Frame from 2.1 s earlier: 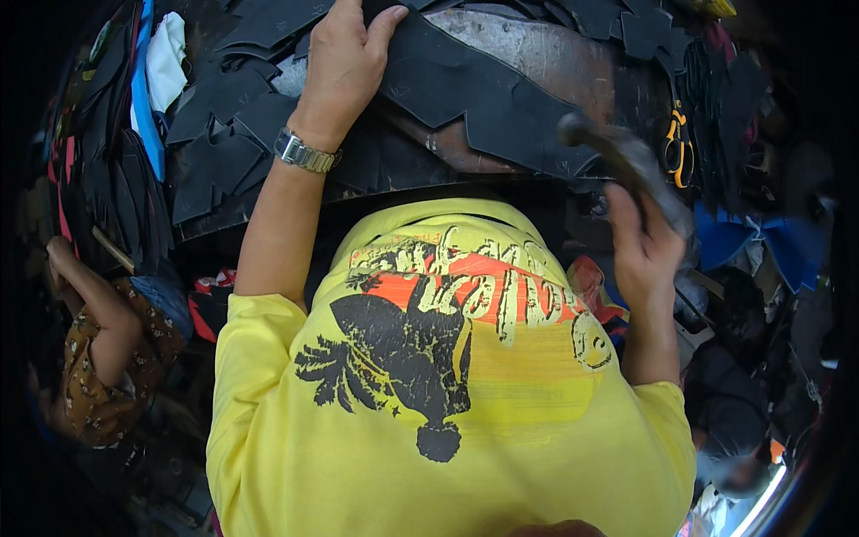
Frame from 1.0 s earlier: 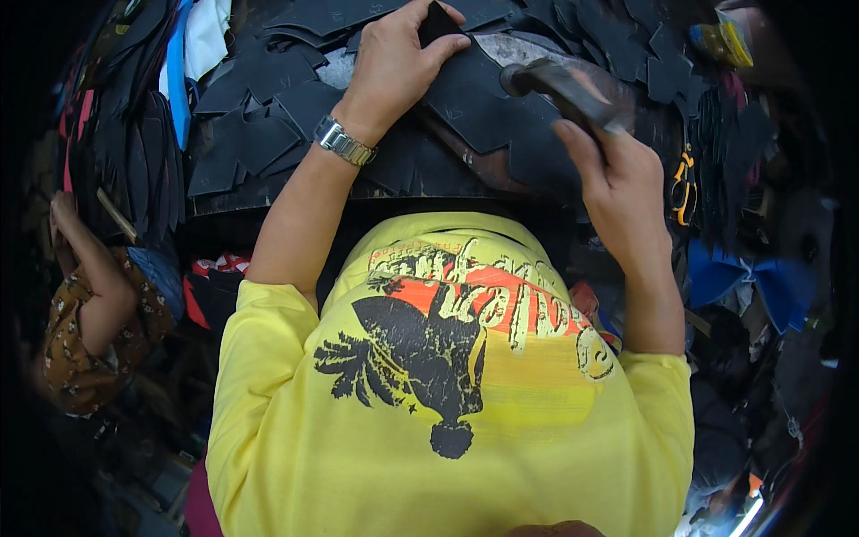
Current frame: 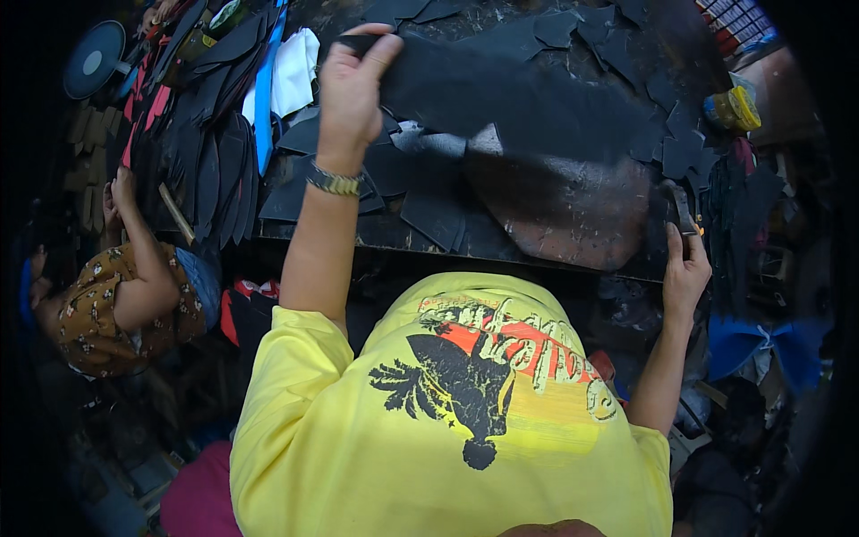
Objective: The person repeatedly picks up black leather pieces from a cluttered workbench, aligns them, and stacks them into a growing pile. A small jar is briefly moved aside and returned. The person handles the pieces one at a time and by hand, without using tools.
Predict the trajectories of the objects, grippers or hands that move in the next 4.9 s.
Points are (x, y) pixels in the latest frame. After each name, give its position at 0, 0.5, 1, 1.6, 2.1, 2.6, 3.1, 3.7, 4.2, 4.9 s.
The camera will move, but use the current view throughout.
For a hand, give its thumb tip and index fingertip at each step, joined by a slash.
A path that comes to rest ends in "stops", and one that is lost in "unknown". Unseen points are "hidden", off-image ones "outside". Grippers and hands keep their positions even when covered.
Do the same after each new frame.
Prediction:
hammer with wooden handle: (680, 215) (680, 224) (700, 243) stops
long black leather piece: (503, 97) (452, 60) (515, 59) stops
long black leather piece: hidden hidden (752, 212) (752, 211) (764, 201) (561, 181) (549, 194) (532, 194) (498, 203) (486, 199)
long notched black leather piece: hidden hidden hidden hidden hidden (766, 210) (756, 200) (698, 168) (563, 176) (555, 178)
left hand: (393, 43)/(387, 32) (363, 63)/(352, 52) (358, 62)/(339, 38) (395, 92)/(396, 74) (534, 175)/(547, 145) (527, 151)/(531, 139) (479, 145)/(483, 127) (462, 134)/(475, 123) (466, 145)/(467, 128) (432, 118)/(464, 111)
right hand: (671, 229)/(679, 214) (661, 235)/(674, 219) (726, 246)/(751, 242) (723, 251)/(746, 240) (750, 252)/(758, 237) (657, 241)/(663, 217) (737, 217)/(768, 218) (692, 199)/(702, 167) (593, 183)/(593, 142) (580, 186)/(575, 166)

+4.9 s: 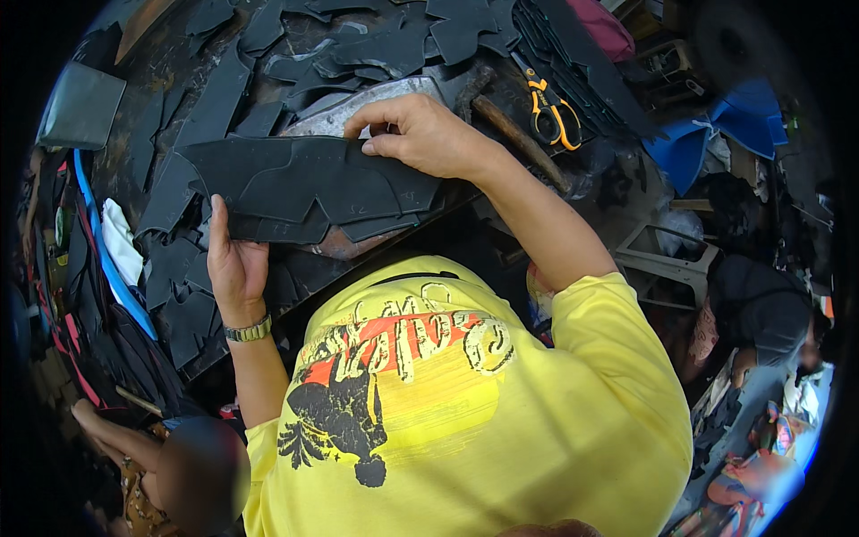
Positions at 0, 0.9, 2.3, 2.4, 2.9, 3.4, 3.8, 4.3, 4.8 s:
hammer with wooden handle: (505, 128) hidden (500, 106) (506, 87) (491, 122) (489, 101) (473, 98) (481, 106) (490, 115)
long black leather piece: (302, 228) (319, 214) (343, 201) (341, 199) (335, 201) (328, 204) (327, 202) (324, 193) (321, 184)
long notched black leather piece: (315, 177) (311, 187) (326, 200) (325, 197) (315, 201) (306, 205) (304, 202) (320, 206) (297, 187)
left hand: (209, 209)/(228, 178) (206, 191)/(237, 158) (242, 184)/(228, 152) (240, 184)/(226, 150) (210, 185)/(219, 154) (199, 194)/(212, 172) (206, 192)/(215, 172) (217, 189)/(166, 181) (251, 177)/(199, 140)
right hand: (364, 151)/(347, 137) (386, 137)/(365, 125) (521, 119)/(510, 79) (513, 111)/(511, 75) (511, 159)/(505, 105) (503, 116)/(503, 79) (484, 114)/(477, 88) (443, 157)/(448, 137) (439, 160)/(443, 137)

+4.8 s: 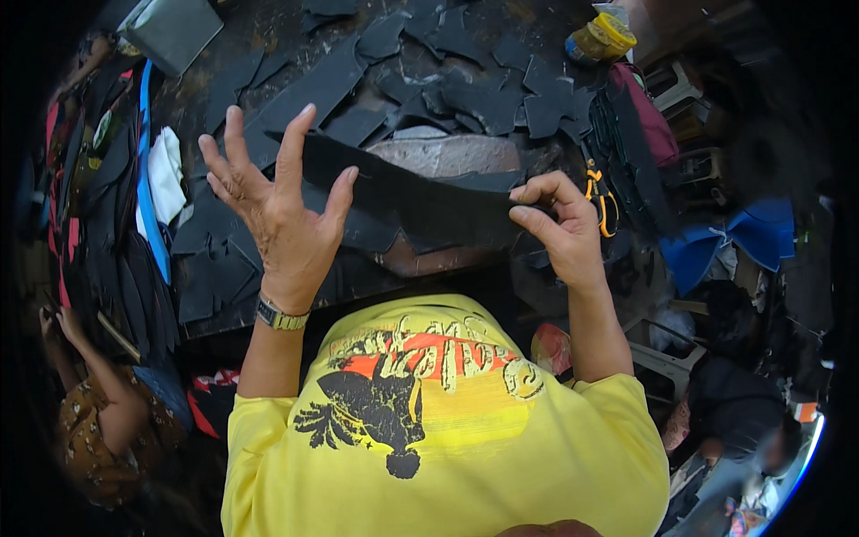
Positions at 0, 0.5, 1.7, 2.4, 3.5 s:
long notched black leather piece: (409, 199) (430, 215) (406, 234) (419, 273) (428, 256)
left hand: (351, 171)/(326, 115) (422, 212)/(422, 190) (375, 229)/(380, 213) (404, 259)/(406, 244) (412, 241)/(412, 229)
right hand: (512, 217)/(521, 199) (501, 214)/(503, 198) (462, 265)/(463, 250) (464, 258)/(465, 245) (510, 129)/(504, 85)

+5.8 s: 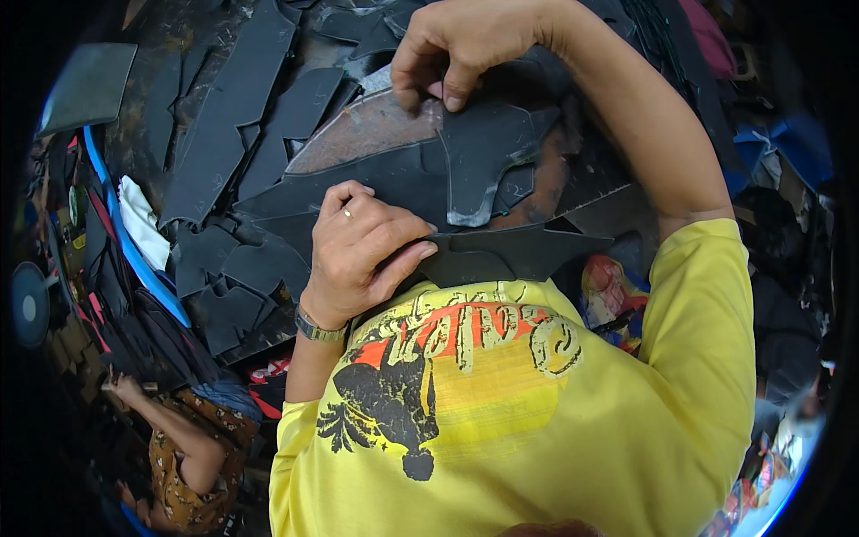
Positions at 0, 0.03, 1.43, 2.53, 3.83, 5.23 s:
long notched black leather piece: (456, 255) (454, 255) (449, 233) (404, 164) (450, 260) (480, 279)
small pointed black leather piece: (483, 150) (480, 149) (462, 124) stops
small pointed black leather piece: hidden hidden hidden (465, 32) (510, 249) (520, 240)
left hand: (430, 245)/(423, 232) (430, 245)/(423, 232) (421, 201)/(419, 194) (347, 174)/(333, 161) (446, 218)/(441, 199) (463, 291)/(459, 269)
right hand: (460, 112)/(425, 112) (454, 113)/(414, 111) (537, 189)/(513, 139) (517, 129)/(496, 84) (492, 195)/(477, 181) (518, 239)/(532, 224)

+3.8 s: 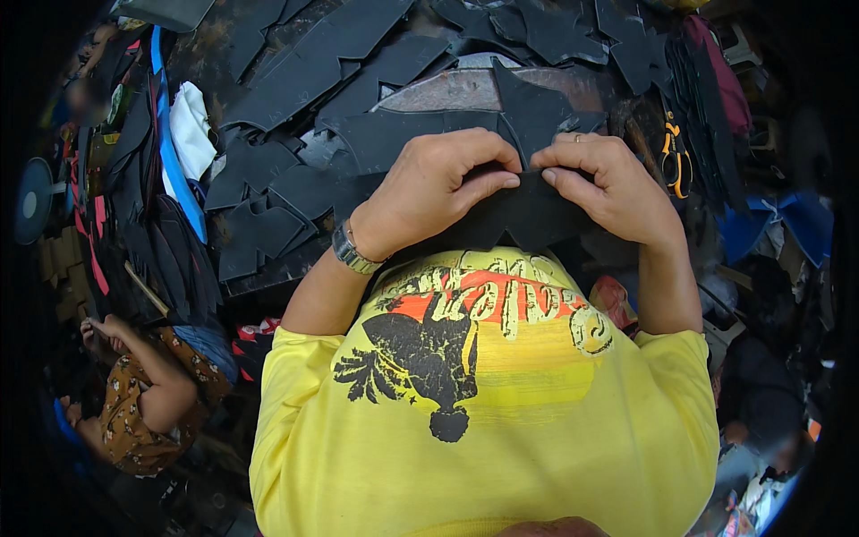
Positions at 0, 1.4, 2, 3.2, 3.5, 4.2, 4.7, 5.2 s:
long black leather piece: (436, 129) (436, 129) (436, 129) (436, 129) (436, 129) (436, 129) (478, 127) (483, 126)
long notched black leather piece: (503, 222) (527, 243) (481, 252) (480, 233) (477, 229) (471, 235) (476, 206) (477, 200)
small pointed black leather piece: (533, 107) (533, 107) (533, 107) (536, 119) (561, 72) (570, 53) stops
small pointed black leather piece: (570, 201) (571, 208) (644, 138) (643, 123) stops
left hand: (509, 182)/(509, 165) (513, 248)/(517, 222) (474, 236)/(472, 210) (478, 214)/(475, 192) (474, 208)/(468, 186) (477, 184)/(467, 171) (480, 160)/(477, 133) (478, 153)/(471, 110)
right hand: (549, 173)/(537, 161) (563, 216)/(573, 210) (633, 112)/(635, 100) (560, 124)/(553, 73) (598, 65)/(604, 34) (554, 121)/(549, 92) (522, 159)/(512, 124) (522, 161)/(513, 121)

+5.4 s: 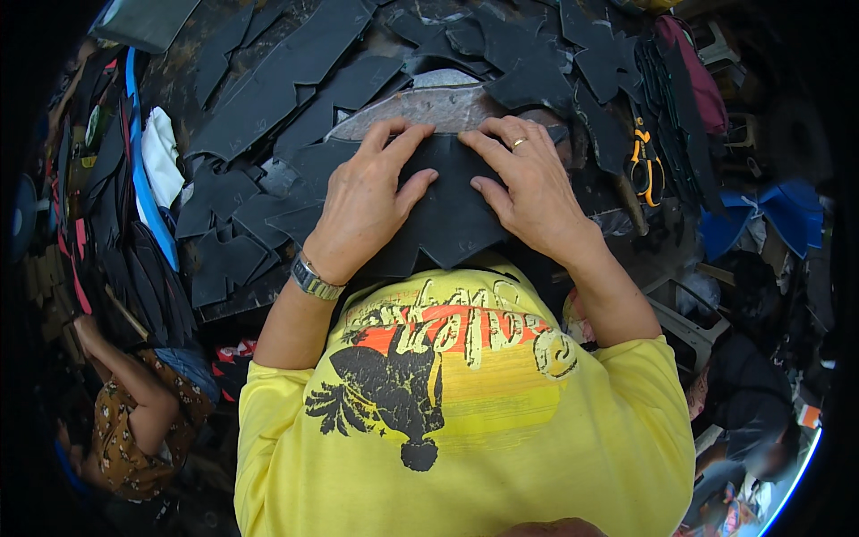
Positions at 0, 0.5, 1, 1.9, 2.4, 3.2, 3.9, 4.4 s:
long black leather piece: (440, 145) (434, 162) (439, 162) (373, 106) stops
long notched black leather piece: (436, 222) (435, 220) (437, 222) (424, 279) (425, 262) (417, 261) (422, 251) (429, 263)
small pointed black leather piece: (607, 134) (607, 134) (607, 134) (607, 134) (607, 134) (607, 134) (607, 134) (481, 163)
left hand: (429, 174)/(427, 129) (433, 174)/(440, 145) (432, 174)/(431, 149) (432, 254)/(445, 228) (416, 223)/(431, 197) (407, 253)/(401, 218) (414, 221)/(411, 207) (422, 229)/(417, 211)
right hand: (482, 180)/(471, 136) (471, 159)/(469, 145) (463, 163)/(458, 150) (515, 55)/(504, 18) (558, 97)/(562, 68) (599, 62)/(603, 34) (630, 30)/(646, 14) (517, 178)/(528, 151)

